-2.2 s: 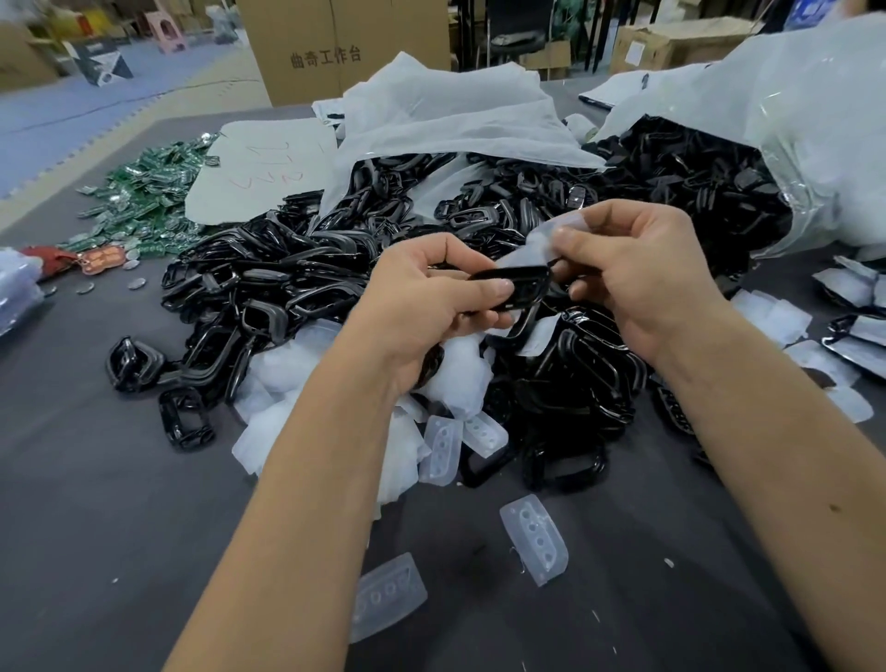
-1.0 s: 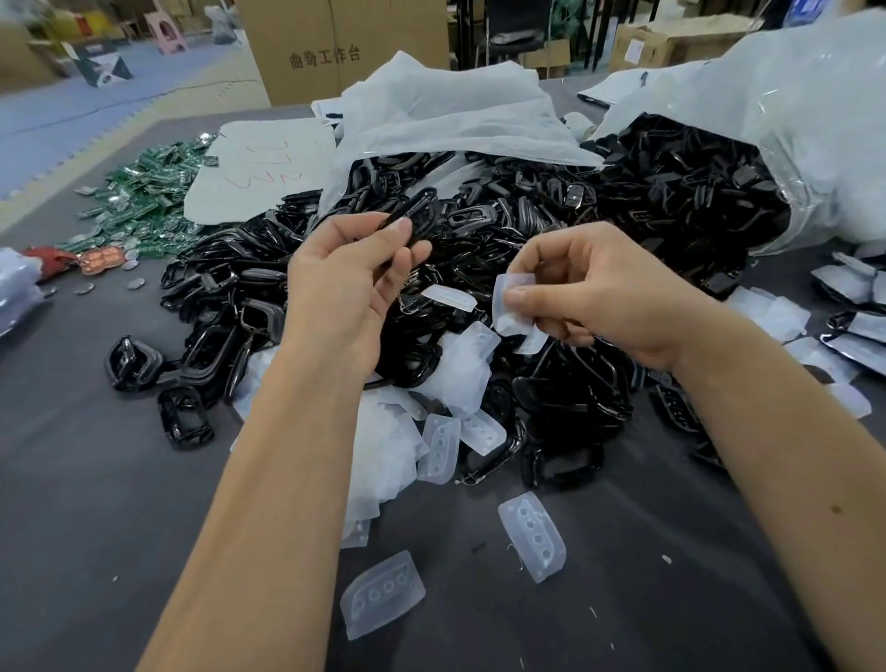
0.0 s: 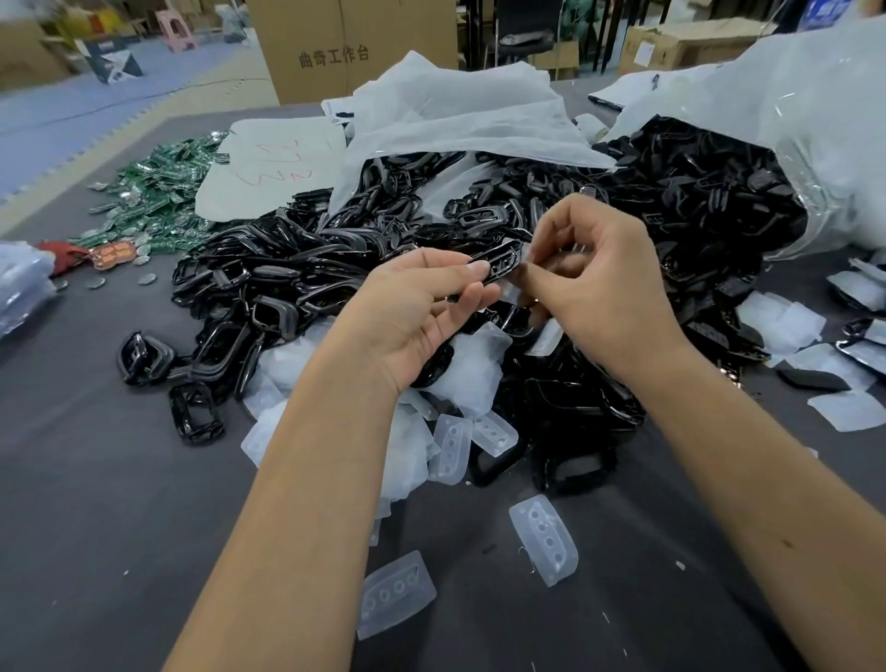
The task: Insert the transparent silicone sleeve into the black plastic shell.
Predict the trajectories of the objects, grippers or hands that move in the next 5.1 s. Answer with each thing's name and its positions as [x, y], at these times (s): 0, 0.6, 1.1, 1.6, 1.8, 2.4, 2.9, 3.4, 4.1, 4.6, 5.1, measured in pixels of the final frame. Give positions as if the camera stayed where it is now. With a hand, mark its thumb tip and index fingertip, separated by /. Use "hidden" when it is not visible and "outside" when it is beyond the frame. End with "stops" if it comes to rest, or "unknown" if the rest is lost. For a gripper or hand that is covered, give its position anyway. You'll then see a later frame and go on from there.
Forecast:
black plastic shell: [491, 263] [490, 236] [494, 231] [498, 233] [507, 235] [497, 229] [504, 259] [461, 254] [486, 259] stops
transparent silicone sleeve: [525, 269] [519, 235] [517, 223] [526, 222] [536, 224] [522, 223] [533, 268] [535, 250] [546, 238] [564, 239] [533, 232]
left hand: [486, 270]/[471, 265] [491, 252]/[499, 253] [502, 241]/[509, 246] [510, 252]/[502, 254] [514, 254]/[504, 250] [508, 244]/[504, 250] [507, 272]/[489, 264] [463, 259]/[437, 253] [484, 268]/[469, 258] [479, 272]/[466, 257] [479, 274]/[468, 259]
right hand: [513, 269]/[539, 259] [506, 251]/[513, 242] [530, 236]/[535, 246] [516, 248]/[525, 248] [533, 263]/[532, 253] [539, 252]/[532, 261] [540, 237]/[528, 236] [552, 240]/[551, 220] [556, 224]/[555, 224] [569, 224]/[603, 231] [536, 245]/[537, 199]

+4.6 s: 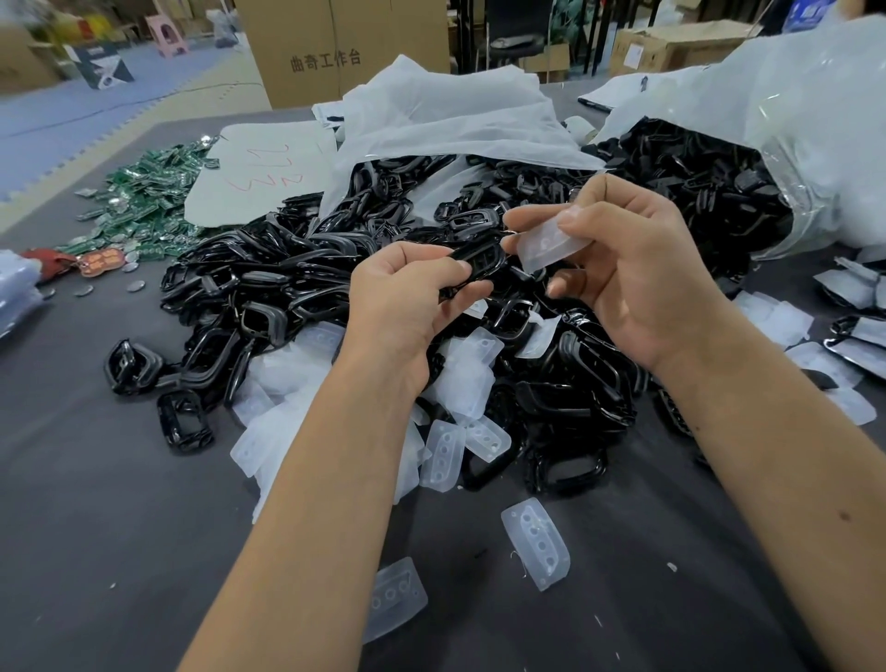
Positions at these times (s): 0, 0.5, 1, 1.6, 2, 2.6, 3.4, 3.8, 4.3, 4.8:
black plastic shell: [473, 260] [474, 260] [476, 263] [486, 267] [486, 271] [488, 273] [488, 271] [494, 270] [495, 267] [496, 261]
transparent silicone sleeve: [551, 241] [521, 234] [531, 217] [539, 199] [522, 231] [501, 256] [498, 266] stops
left hand: [468, 275]/[454, 261] [468, 277]/[457, 262] [466, 277]/[462, 262] [467, 281]/[465, 263] [437, 231]/[470, 262] [445, 227]/[481, 262] [454, 234]/[478, 260] [494, 281]/[482, 266] [492, 276]/[483, 265] [486, 269]/[484, 257]
right hand: [556, 226]/[589, 233] [524, 248]/[523, 202] [527, 234]/[537, 229] [538, 205]/[559, 234] [524, 242]/[533, 236] [517, 250]/[534, 254] [510, 255]/[530, 268] [507, 252]/[529, 273] [503, 253]/[528, 271] [503, 256]/[516, 256]

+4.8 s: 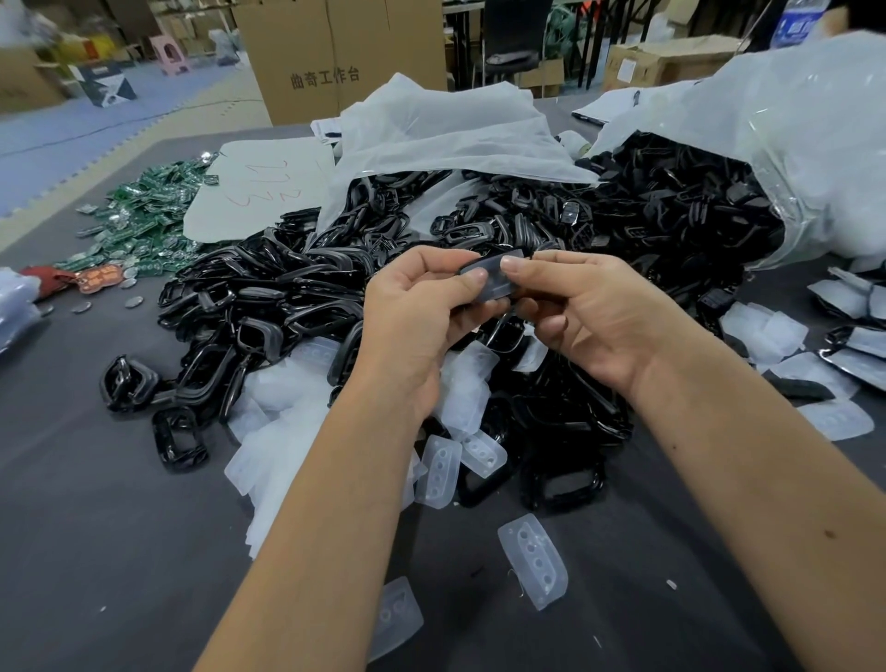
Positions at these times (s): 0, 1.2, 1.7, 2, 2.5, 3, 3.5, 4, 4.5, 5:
black plastic shell: [490, 276] [491, 283] [487, 283] [473, 281] [487, 247] [478, 223] [475, 230] [500, 263] [495, 250] [472, 255]
transparent silicone sleeve: [490, 277] [491, 283] [492, 287] [476, 279] hidden hidden hidden hidden hidden [476, 256]
left hand: [481, 284]/[478, 272] [493, 290]/[479, 278] [480, 289]/[480, 279] [463, 269]/[473, 275] [479, 245]/[485, 247] [461, 221]/[477, 232] [459, 228]/[469, 215] [493, 263]/[488, 248] [481, 245]/[487, 239] [460, 272]/[458, 255]
right hand: [497, 271]/[510, 271] [506, 265]/[505, 286] [502, 270]/[488, 267] [495, 275]/[483, 274] [508, 235]/[488, 249] [519, 235]/[508, 213] [518, 246]/[511, 220] [527, 252]/[511, 219] [509, 252]/[515, 199] [556, 237]/[516, 208]

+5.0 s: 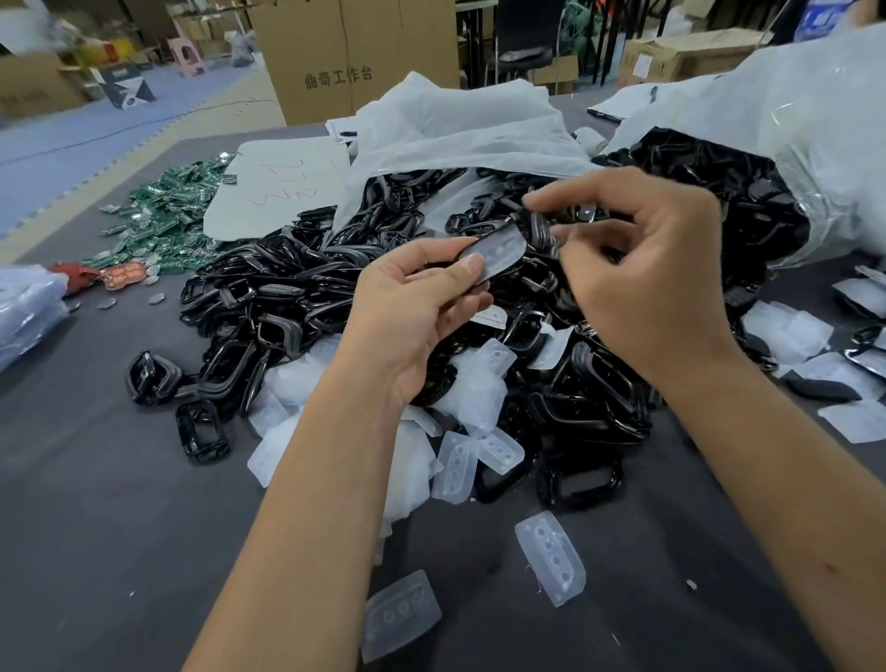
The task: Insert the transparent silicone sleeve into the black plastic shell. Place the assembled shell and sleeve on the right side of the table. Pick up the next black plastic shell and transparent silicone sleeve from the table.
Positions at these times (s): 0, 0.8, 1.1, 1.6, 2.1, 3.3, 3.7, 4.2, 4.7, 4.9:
black plastic shell: [490, 252] [514, 281] [516, 283] [546, 286] outside hidden hidden hidden hidden hidden
transparent silicone sleeve: [494, 254] [511, 283] [514, 287] [547, 287] outside hidden hidden hidden hidden hidden
black plastic shell: hidden hidden hidden hidden hidden [605, 369] [556, 308] [538, 287] [467, 273] [473, 272]
black plastic button insert: hidden hidden hidden hidden hidden hidden hidden [684, 391] [539, 255] [521, 263]
left hand: [478, 269]/[476, 252] [509, 302]/[498, 282] [496, 280]/[486, 298] [527, 277]/[515, 295] [823, 307]/[841, 290] [570, 392]/[603, 362] [547, 315]/[558, 313] [524, 301]/[535, 302] [454, 291]/[461, 255] [461, 288]/[469, 255]
right hand: [576, 234]/[536, 205] [518, 266]/[542, 272] [512, 273]/[536, 275] [548, 315]/[548, 268] outside [645, 364]/[631, 348] [667, 396]/[687, 397] [678, 395]/[666, 375] [532, 276]/[536, 241] [527, 280]/[529, 250]

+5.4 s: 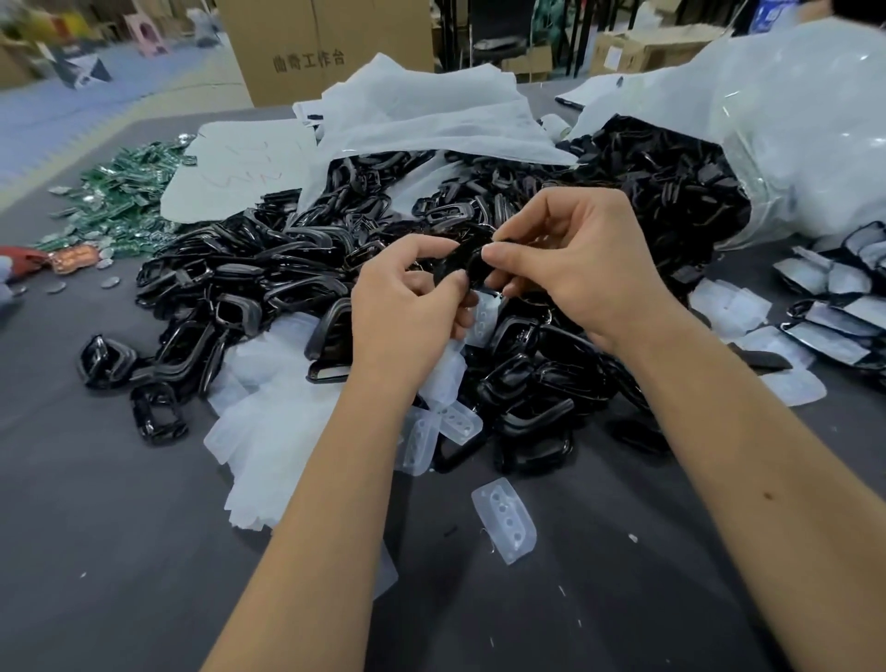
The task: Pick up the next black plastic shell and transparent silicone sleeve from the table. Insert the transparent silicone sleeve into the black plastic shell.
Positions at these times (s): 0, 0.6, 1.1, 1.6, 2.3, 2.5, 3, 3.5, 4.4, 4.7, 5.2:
black plastic shell: [460, 265] [466, 273] [472, 276] [472, 276] [461, 264] [461, 255] [469, 260] [431, 263] [446, 270] [452, 260] [464, 255]
black plastic button insert: [479, 252] [475, 266] [474, 274] [474, 276] [464, 265] [464, 256] [470, 260] [434, 263] hidden hidden hidden
transparent silicone sleeve: [483, 317] [483, 317] [483, 317] [483, 317] [483, 317] [483, 317] [483, 317] [483, 318] [472, 261] stops
left hand: [456, 277]/[456, 252] [449, 294]/[483, 262] [445, 288]/[470, 264] [467, 284]/[470, 267] [463, 283]/[457, 266] [461, 273]/[456, 256] [462, 270]/[460, 257] [432, 273]/[429, 259] [453, 282]/[448, 263] [473, 272]/[458, 243] [452, 277]/[468, 243]
right hand: [483, 257]/[501, 248] [490, 255]/[497, 250] [487, 260]/[502, 261] [480, 265]/[504, 273] [481, 275]/[485, 282] [479, 273]/[489, 279] [476, 264]/[492, 283] [476, 290]/[482, 288] [488, 257]/[499, 256] [477, 262]/[494, 262] [478, 250]/[498, 254]

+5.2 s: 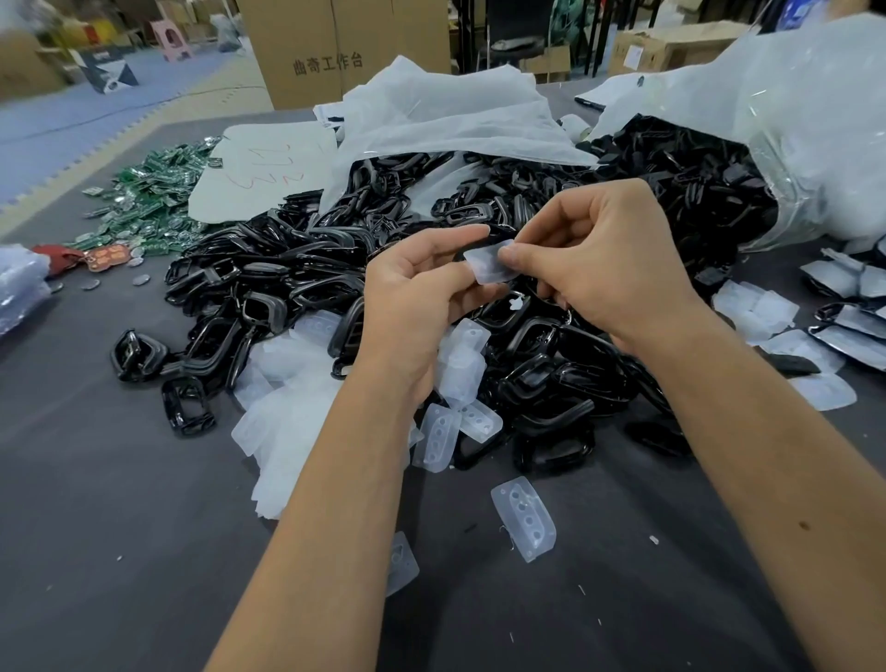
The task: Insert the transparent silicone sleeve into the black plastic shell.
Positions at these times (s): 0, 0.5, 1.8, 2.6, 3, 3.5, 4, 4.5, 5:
left hand: [472, 277]/[489, 243] [455, 273]/[491, 242] [475, 267]/[480, 237] [468, 267]/[475, 239] [470, 266]/[482, 238] [479, 265]/[482, 243] [480, 257]/[484, 245] [483, 256]/[482, 245] [487, 261]/[487, 245]
right hand: [499, 250]/[519, 254] [506, 245]/[528, 252] [511, 241]/[533, 235] [503, 239]/[528, 230] [501, 243]/[506, 254] [496, 256]/[507, 257] [502, 247]/[505, 257] [516, 224]/[503, 260] [511, 238]/[507, 250]

